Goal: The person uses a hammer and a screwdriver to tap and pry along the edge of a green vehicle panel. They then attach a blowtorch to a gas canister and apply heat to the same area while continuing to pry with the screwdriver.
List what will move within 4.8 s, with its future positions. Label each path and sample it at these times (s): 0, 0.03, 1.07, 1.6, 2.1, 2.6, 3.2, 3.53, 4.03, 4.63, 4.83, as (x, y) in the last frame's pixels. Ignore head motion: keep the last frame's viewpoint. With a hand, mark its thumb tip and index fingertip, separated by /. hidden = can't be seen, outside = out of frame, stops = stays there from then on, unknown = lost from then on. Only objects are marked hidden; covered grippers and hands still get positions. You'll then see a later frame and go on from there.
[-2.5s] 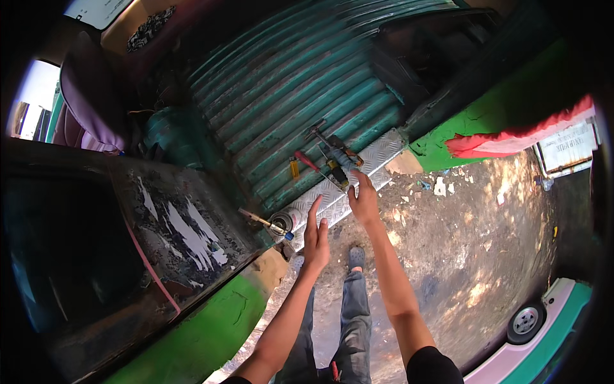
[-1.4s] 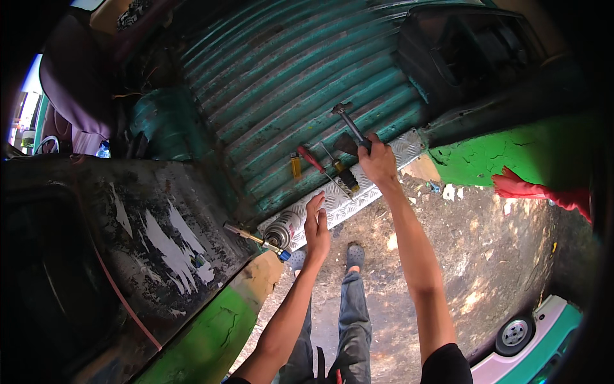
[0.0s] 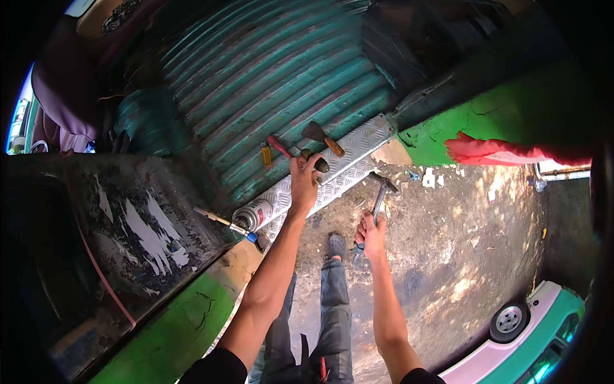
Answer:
metal claw hammer: (376, 209) (378, 209) (455, 312) (515, 299) (539, 238) (548, 192) (532, 174) (529, 173) (523, 180) (526, 173) (532, 173)
screwdriver with black and yellow handle: (311, 157) (312, 157) (410, 253) (507, 244) (533, 202) (538, 161) (507, 148) (504, 151) (507, 143) (502, 143) (507, 145)
left hand: (315, 175)/(321, 156) (315, 174)/(321, 155) (418, 260)/(412, 238) (501, 253)/(512, 243) (533, 212)/(532, 203) (536, 167)/(538, 161) (504, 151)/(507, 146) (500, 155)/(503, 149) (505, 148)/(507, 143) (500, 149)/(502, 143) (504, 148)/(507, 144)
right hand: (365, 210)/(367, 226) (365, 211)/(368, 227) (447, 299)/(437, 305) (505, 288)/(495, 297) (528, 231)/(522, 242) (537, 191)/(533, 201) (522, 176)/(519, 186) (518, 176)/(515, 185) (513, 183)/(507, 194) (515, 177)/(511, 191) (521, 176)/(517, 189)

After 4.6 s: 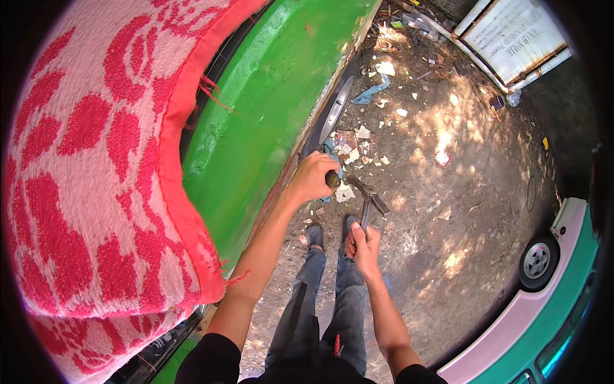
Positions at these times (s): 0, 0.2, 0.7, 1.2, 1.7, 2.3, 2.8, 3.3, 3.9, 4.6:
metal claw hammer: (366, 213) (374, 211) (370, 216) (368, 214) (357, 229) (324, 247) (328, 238) (329, 238) (331, 237) (325, 245)
screwdriver with black and yellow handle: (329, 178) (336, 176) (330, 171) (333, 180) (315, 191) (302, 199) (296, 197) (299, 197) (301, 193) (296, 200)
left hand: (333, 184)/(331, 175) (338, 180)/(338, 173) (338, 177)/(334, 171) (339, 187)/(335, 177) (327, 188)/(319, 185) (315, 193)/(309, 194) (311, 194)/(305, 191) (311, 192)/(305, 192) (316, 192)/(309, 188) (311, 195)/(305, 195)
right hand: (353, 223)/(353, 241) (362, 218)/(361, 237) (357, 224)/(357, 244) (355, 225)/(357, 244) (343, 238)/(347, 243) (325, 255)/(330, 250) (331, 243)/(341, 240) (332, 245)/(338, 236) (333, 240)/(342, 237) (329, 250)/(336, 244)

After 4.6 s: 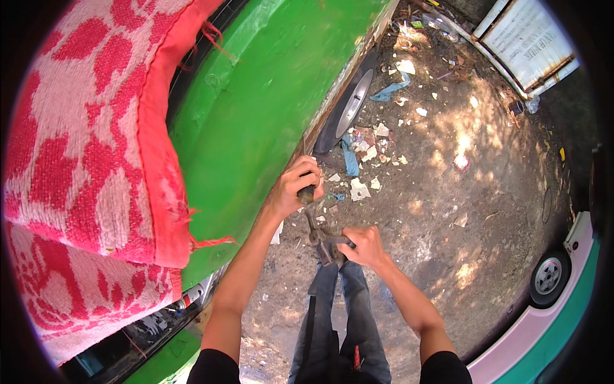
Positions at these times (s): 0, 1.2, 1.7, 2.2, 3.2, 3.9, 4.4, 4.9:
left hand: (322, 183)/(316, 182) (325, 181)/(319, 179) (327, 183)/(319, 183) (326, 177)/(318, 179) stops
right hand: (338, 245)/(346, 239) (341, 238)/(349, 230) (341, 242)/(349, 235) (337, 234)/(348, 228) (342, 238)/(354, 239) (338, 238)/(349, 235) (337, 232)/(353, 233) (341, 232)/(356, 233)

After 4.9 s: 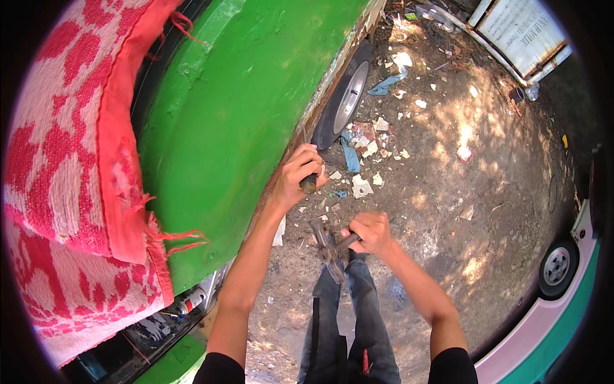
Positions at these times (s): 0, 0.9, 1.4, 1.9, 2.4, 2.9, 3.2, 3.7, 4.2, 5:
metal claw hammer: (344, 243) (339, 231) (353, 224) (355, 218) (351, 218) (353, 215) (353, 228) (349, 230) (349, 227) (350, 224)
screwdriver with black and yellow handle: (308, 179) (312, 179) (316, 181) (316, 180) (317, 178) (318, 174) (318, 176) (320, 181) stops
left hand: (326, 172)/(318, 170) (329, 175)/(321, 177) (333, 182)/(324, 181) (331, 179)/(323, 180) (332, 179)/(324, 178) (336, 174)/(326, 173) (333, 177)/(325, 176) (335, 180)/(328, 181) (337, 183)/(330, 183) (334, 186)/(330, 184)
right hand: (341, 229)/(357, 229) (339, 230)/(351, 227) (354, 220)/(369, 213) (356, 221)/(371, 213) (354, 219)/(365, 208) (356, 217)/(371, 214) (356, 226)/(372, 221) (351, 228)/(369, 222) (350, 229)/(365, 219) (352, 224)/(368, 219)

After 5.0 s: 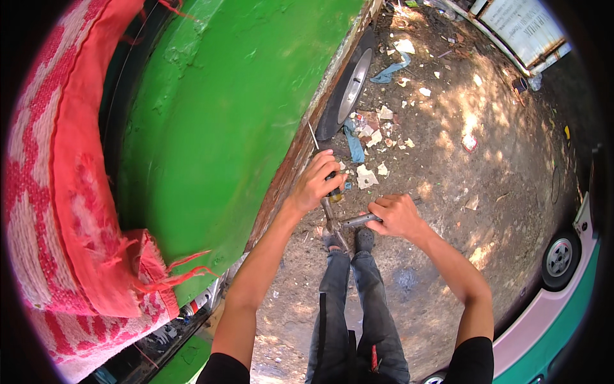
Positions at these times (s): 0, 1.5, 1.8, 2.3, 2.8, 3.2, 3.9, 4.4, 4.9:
metal claw hammer: (360, 220) (373, 235) (371, 225) (367, 228) (353, 230) (339, 232) (336, 228) (359, 223) (374, 230)
screwdriver with black and yellow handle: (328, 177) (326, 174) (324, 177) (321, 171) (314, 172) (309, 169) (303, 159) (321, 177) (330, 168)
left hand: (343, 180)/(339, 179) (345, 174)/(336, 174) (342, 176)/(335, 177) (340, 169)/(332, 170) (334, 169)/(326, 168) (327, 164)/(318, 164) (321, 158)/(313, 155) (329, 184)/(327, 176) (339, 173)/(339, 165)
right hand: (362, 220)/(378, 214) (372, 222)/(391, 220) (371, 219)/(392, 218) (368, 224)/(385, 221) (358, 232)/(367, 222) (347, 239)/(354, 231) (343, 238)/(349, 234) (362, 231)/(367, 231) (370, 233)/(373, 232)

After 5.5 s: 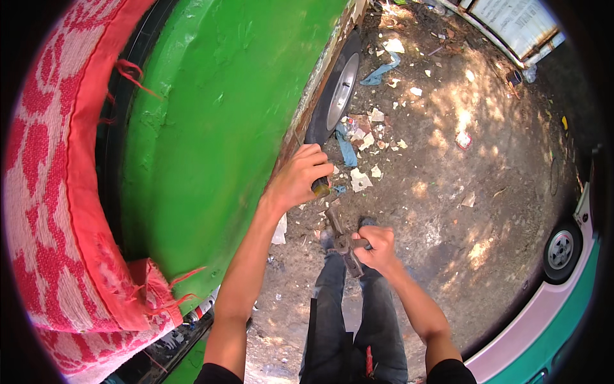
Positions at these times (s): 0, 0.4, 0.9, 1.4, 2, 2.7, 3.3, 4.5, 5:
metal claw hammer: (355, 244) (359, 237) (343, 239) (329, 244) (329, 240) (390, 211) (385, 208) (345, 160) (395, 177)
screwdriver with black and yellow handle: (316, 180) (314, 175) (302, 181) (295, 184) (294, 189) (325, 164) (335, 161) (294, 120) (333, 161)
left hand: (324, 184)/(325, 174) (327, 178)/(321, 172) (318, 174)/(312, 177) (312, 167)/(305, 173) (310, 171)/(304, 179) (334, 173)/(338, 166) (334, 167)/(337, 156) (317, 128)/(309, 127) (338, 162)/(336, 156)
right hand: (352, 237)/(357, 235) (360, 230)/(370, 234) (348, 242)/(354, 235) (337, 243)/(343, 231) (338, 247)/(344, 236) (375, 224)/(377, 226) (375, 218)/(375, 221) (349, 180)/(356, 180) (385, 189)/(379, 198)

